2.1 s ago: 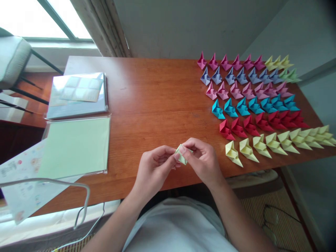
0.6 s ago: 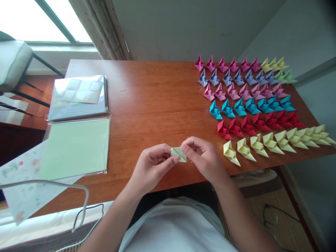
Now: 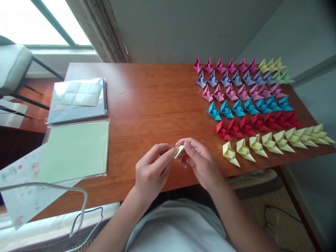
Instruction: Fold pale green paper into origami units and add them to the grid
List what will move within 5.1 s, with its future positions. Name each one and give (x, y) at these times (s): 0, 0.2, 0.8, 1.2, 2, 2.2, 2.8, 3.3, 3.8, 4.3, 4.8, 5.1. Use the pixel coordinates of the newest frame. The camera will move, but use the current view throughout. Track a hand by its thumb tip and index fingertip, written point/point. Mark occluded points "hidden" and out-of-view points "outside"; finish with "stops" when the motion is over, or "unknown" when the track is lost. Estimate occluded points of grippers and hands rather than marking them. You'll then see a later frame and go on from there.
left hand: (171, 156)/(182, 151) (176, 158)/(185, 152) (182, 155)/(175, 156) (181, 152)/(180, 154) (185, 158)/(181, 159) (187, 158)/(181, 158) (185, 159)/(184, 154) (184, 161)/(186, 162) (185, 159)/(186, 160) (182, 154)/(183, 151) (180, 152)/(180, 154) (182, 153)/(182, 152)
right hand: (185, 143)/(177, 147) (187, 146)/(180, 144) (183, 156)/(181, 156) (184, 153)/(181, 153) (183, 153)/(179, 151) (178, 155)/(179, 150) (179, 148)/(178, 149) (180, 150)/(182, 156) (185, 145)/(184, 153) (182, 154)/(179, 152) (181, 154)/(179, 154) (181, 151)/(179, 151)

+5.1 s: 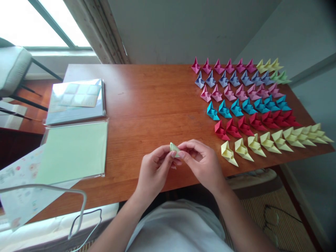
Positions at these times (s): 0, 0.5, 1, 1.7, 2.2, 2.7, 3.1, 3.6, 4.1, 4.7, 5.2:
pale green origami boat: (174, 149) (176, 152) (175, 151) (173, 151) (180, 159) (180, 159) (176, 153) (175, 153) (177, 152) (173, 155) (172, 154)
left hand: (179, 153)/(180, 153) (179, 154)/(180, 159) (178, 153)/(178, 158) (176, 153)/(177, 162) (181, 160)/(182, 170) (181, 160)/(180, 170) (180, 156)/(177, 164) (178, 157)/(175, 158) (176, 158)/(177, 157) (175, 159)/(174, 160) (169, 157)/(172, 152)
right hand: (179, 151)/(177, 152) (178, 151)/(178, 153) (178, 150)/(179, 152) (176, 157)/(182, 162) (179, 151)/(179, 156) (179, 151)/(180, 155) (178, 150)/(179, 152) (181, 154)/(180, 156) (181, 154)/(178, 154) stops

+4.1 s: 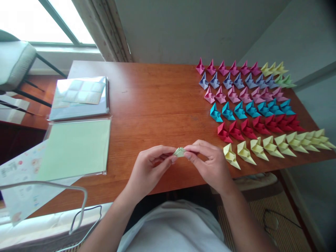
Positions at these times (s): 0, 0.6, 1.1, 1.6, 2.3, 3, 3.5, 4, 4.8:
pale green origami boat: (180, 152) (175, 155) (174, 154) (175, 155) (172, 154) (177, 154) (176, 151) stops
left hand: (179, 158)/(180, 158) (178, 159)/(176, 160) (171, 157)/(175, 152) (168, 155)/(174, 157) (163, 155)/(166, 157) (157, 154)/(158, 157) (165, 153)/(167, 153) (159, 149)/(163, 144) (158, 148)/(162, 145)
right hand: (184, 154)/(180, 154) (181, 158)/(179, 157) (180, 158)/(178, 156) (180, 157)/(178, 154) (188, 154)/(186, 158) (199, 153)/(198, 158) (194, 152)/(192, 155) (190, 153)/(187, 154) (190, 151)/(187, 151)

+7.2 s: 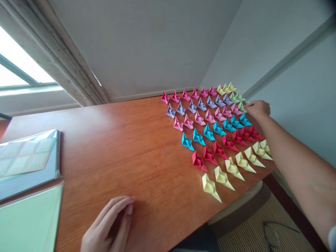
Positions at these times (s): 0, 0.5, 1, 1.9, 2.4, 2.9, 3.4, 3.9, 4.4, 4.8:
pale green paper sheet: hidden hidden hidden hidden hidden hidden hidden outside (111, 207) (136, 206)
left hand: (131, 210)/(135, 205) (131, 211)/(136, 205) (98, 229)/(106, 217) outside/(27, 241) outside/(24, 243) outside/(18, 245) outside/(18, 246) outside/(16, 246) outside/(21, 243) outside/(25, 245)
right hand: (243, 106)/(247, 108) (252, 105)/(253, 104) unknown

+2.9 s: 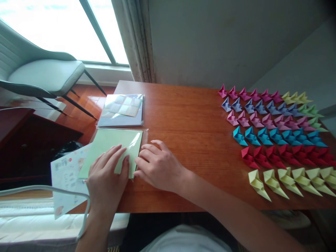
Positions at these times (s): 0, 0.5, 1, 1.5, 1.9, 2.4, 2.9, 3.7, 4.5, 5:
pale green paper sheet: hidden hidden (119, 153) (172, 155) (188, 163) (199, 173) (206, 163) (210, 170) (200, 159) (205, 164)
left hand: (126, 158)/(127, 149) (127, 158)/(127, 149) (126, 157)/(126, 149) (127, 157)/(127, 148) (132, 160)/(133, 149) (164, 172)/(172, 162) (177, 169)/(173, 150) (186, 177)/(190, 175) (184, 170)/(184, 173) (191, 178)/(190, 179)
right hand: (132, 174)/(137, 164) (139, 168)/(137, 159) (143, 175)/(141, 157) (190, 178)/(188, 163) (187, 213)/(186, 184) (220, 196)/(213, 195) (225, 172)/(219, 172) (236, 182)/(232, 179) (243, 178)/(234, 152) (236, 170)/(234, 171)

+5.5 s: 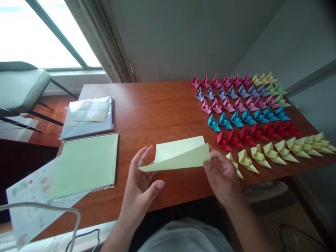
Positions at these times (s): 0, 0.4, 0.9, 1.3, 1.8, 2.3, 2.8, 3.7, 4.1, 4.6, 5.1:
pale green paper sheet: (178, 157) (175, 161) (174, 166) (175, 168) (176, 171) (176, 172) (177, 174) (181, 176) stops
left hand: (163, 176)/(148, 149) (154, 167)/(143, 147) (156, 169)/(150, 165) (157, 167)/(153, 166) (156, 166)/(150, 165) (156, 168)/(150, 167) (157, 169)/(152, 169) (160, 170)/(158, 171) stops
right hand: (205, 161)/(208, 166) (203, 167)/(206, 172) (197, 158)/(196, 147) (194, 156)/(195, 155) (199, 157)/(197, 159) (199, 158)/(197, 160) (201, 160)/(199, 162) (203, 163)/(205, 161) stops

